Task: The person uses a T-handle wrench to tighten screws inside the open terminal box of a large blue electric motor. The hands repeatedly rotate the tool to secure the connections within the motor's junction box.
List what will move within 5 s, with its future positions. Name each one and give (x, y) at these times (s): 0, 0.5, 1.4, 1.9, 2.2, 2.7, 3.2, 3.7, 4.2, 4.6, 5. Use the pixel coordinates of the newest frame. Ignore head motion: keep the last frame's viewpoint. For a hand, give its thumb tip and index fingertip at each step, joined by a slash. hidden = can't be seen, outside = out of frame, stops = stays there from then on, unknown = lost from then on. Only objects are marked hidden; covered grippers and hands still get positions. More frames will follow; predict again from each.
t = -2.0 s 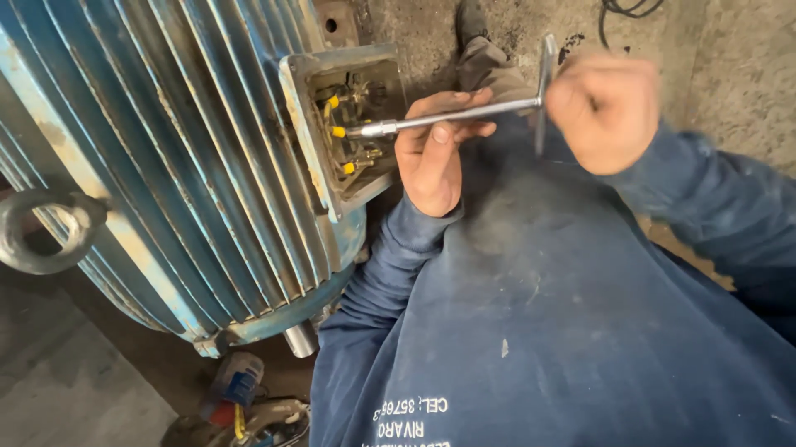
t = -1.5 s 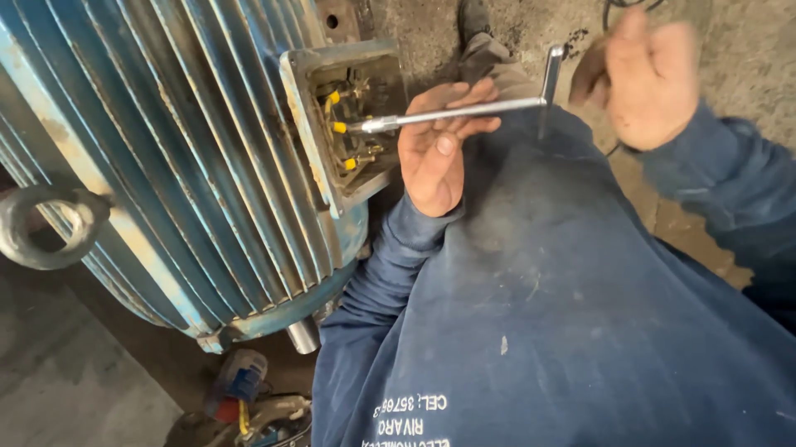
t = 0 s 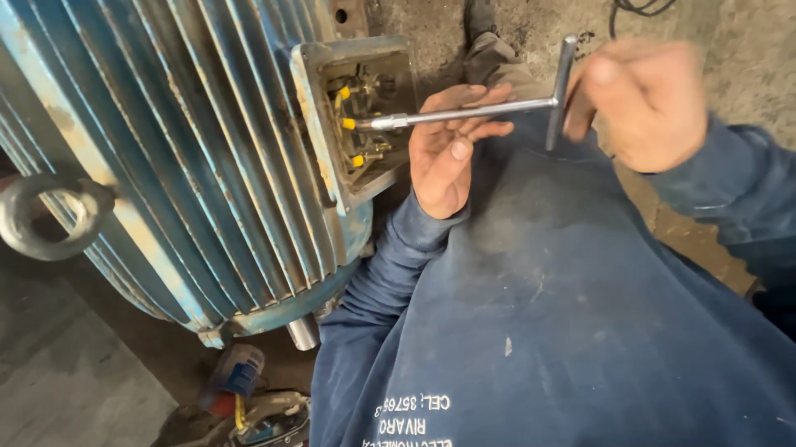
left hand: (463, 140)/(472, 92) (461, 140)/(472, 88) (472, 111)/(477, 72) (466, 108)/(478, 111) (454, 108)/(468, 72) (466, 118)/(474, 104) (461, 117)/(466, 95) (452, 115)/(462, 97) (461, 113)/(471, 96) (453, 111)/(467, 85) (455, 112)/(471, 93)
right hand: (581, 90)/(576, 104) (590, 78)/(592, 77) (602, 91)/outside (575, 86)/(571, 97) (533, 133)/(537, 68) (535, 131)/(559, 84) (561, 114)/(577, 71) (560, 116)/(576, 69) (588, 96)/(602, 69) (532, 136)/(546, 102) (556, 107)/(563, 103)

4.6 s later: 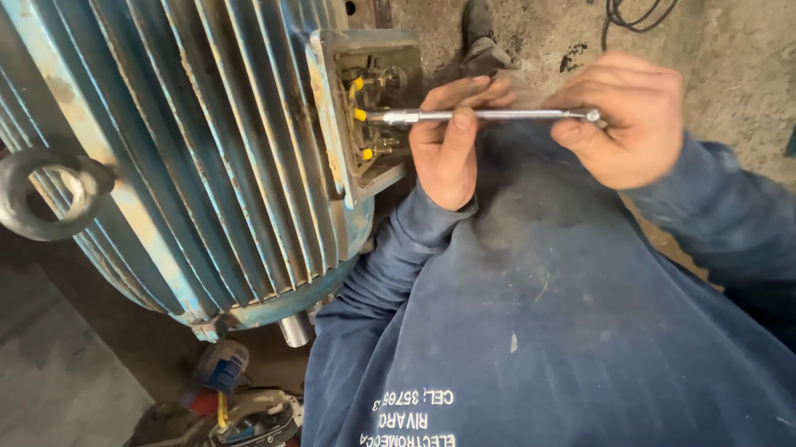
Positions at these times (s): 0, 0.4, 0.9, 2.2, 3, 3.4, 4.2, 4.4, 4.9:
chrome T-handle socket wrench: (490, 114) (493, 112) (493, 113) (486, 77) (502, 61) (484, 66) stops
left hand: (466, 114)/(480, 90) (467, 115)/(482, 98) (462, 117)/(477, 98) (448, 77)/(477, 35) (494, 75)/(496, 35) (489, 54)/(491, 65) (499, 60)/(501, 57) (486, 63)/(493, 23) (480, 74)/(485, 26)
right hand: (544, 142)/(557, 111) (567, 116)/(572, 112) (572, 93)/(562, 105) (568, 77)/(577, 66) (646, 28)/(588, 35) (580, 81)/(594, 64) (561, 64)/(576, 26) (627, 67)/(602, 87) (596, 40)/(585, 91)

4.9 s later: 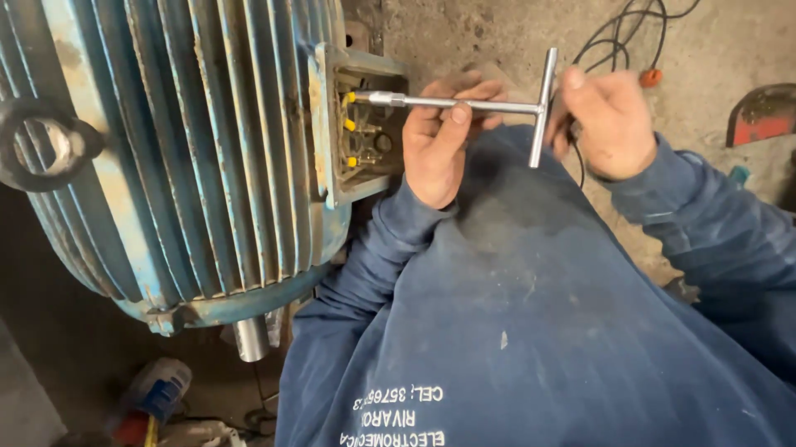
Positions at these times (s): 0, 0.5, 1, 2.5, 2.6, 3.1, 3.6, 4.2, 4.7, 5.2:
left hand: (463, 110)/(469, 73) (456, 105)/(469, 82) (459, 106)/(467, 77) (449, 109)/(457, 85) (449, 110)/(456, 85) (448, 112)/(455, 86) (449, 116)/(454, 91) (450, 120)/(452, 86) stops
right hand: (556, 95)/(546, 135) (576, 83)/(569, 116) (570, 99)/(575, 73) (592, 84)/(573, 122) (627, 78)/(588, 88) (589, 84)/(595, 94) (571, 104)/(579, 72) (548, 111)/(573, 112) (557, 92)/(562, 114) (588, 90)/(585, 94)

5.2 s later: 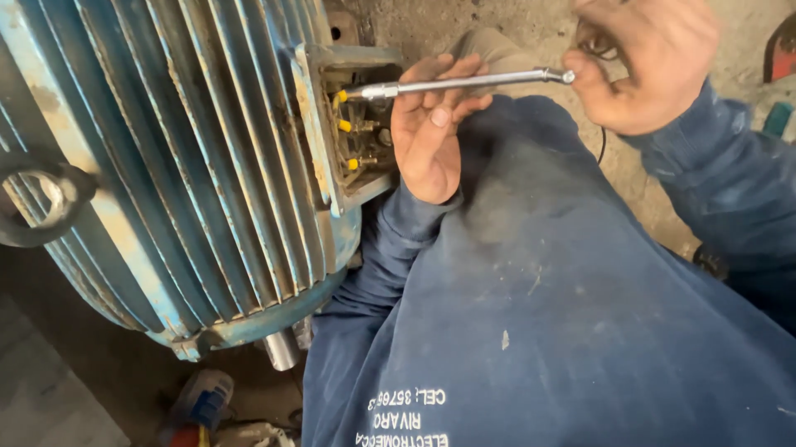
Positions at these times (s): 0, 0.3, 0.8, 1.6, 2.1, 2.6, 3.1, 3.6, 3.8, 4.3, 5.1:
left hand: (440, 112)/(439, 62) (441, 112)/(440, 65) (440, 117)/(440, 75) (442, 114)/(446, 79) (438, 117)/(440, 72) (437, 116)/(439, 69) (383, 118)/(433, 71) (386, 120)/(433, 69) (390, 119)/(432, 65) (399, 120)/(438, 67) (410, 120)/(439, 68)
right hand: (591, 47)/(588, 52) (557, 59)/(571, 20) (532, 129)/(539, 78) (594, 48)/(581, 69) (584, 62)/(584, 27) (541, 72)/(566, 38) (540, 81)/(573, 43) (536, 89)/(560, 64) (576, 44)/(572, 70) (601, 12)/(593, 41) (541, 91)/(570, 23)

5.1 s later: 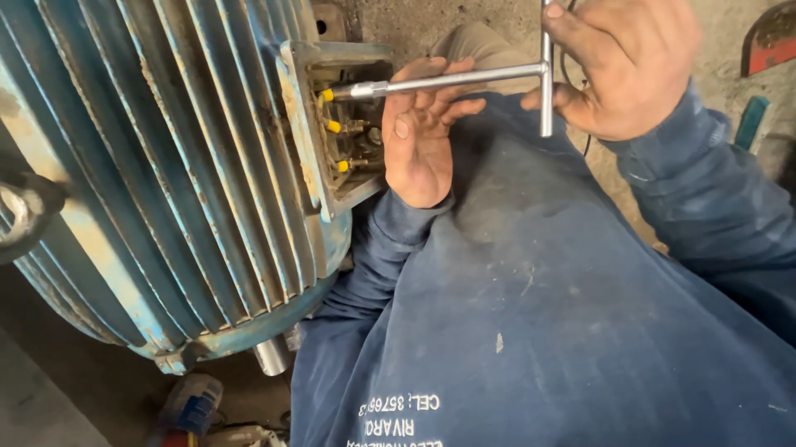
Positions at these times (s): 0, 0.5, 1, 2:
chrome T-handle socket wrench: (460, 78) (459, 77) (459, 74) (463, 54)
left hand: (401, 119)/(430, 65) (401, 108)/(433, 62) (402, 100)/(434, 64) (470, 85)/(500, 78)
right hand: (535, 90)/(566, 22) (504, 118)/(515, 44) (506, 114)/(520, 38) (517, 67)/(516, 40)

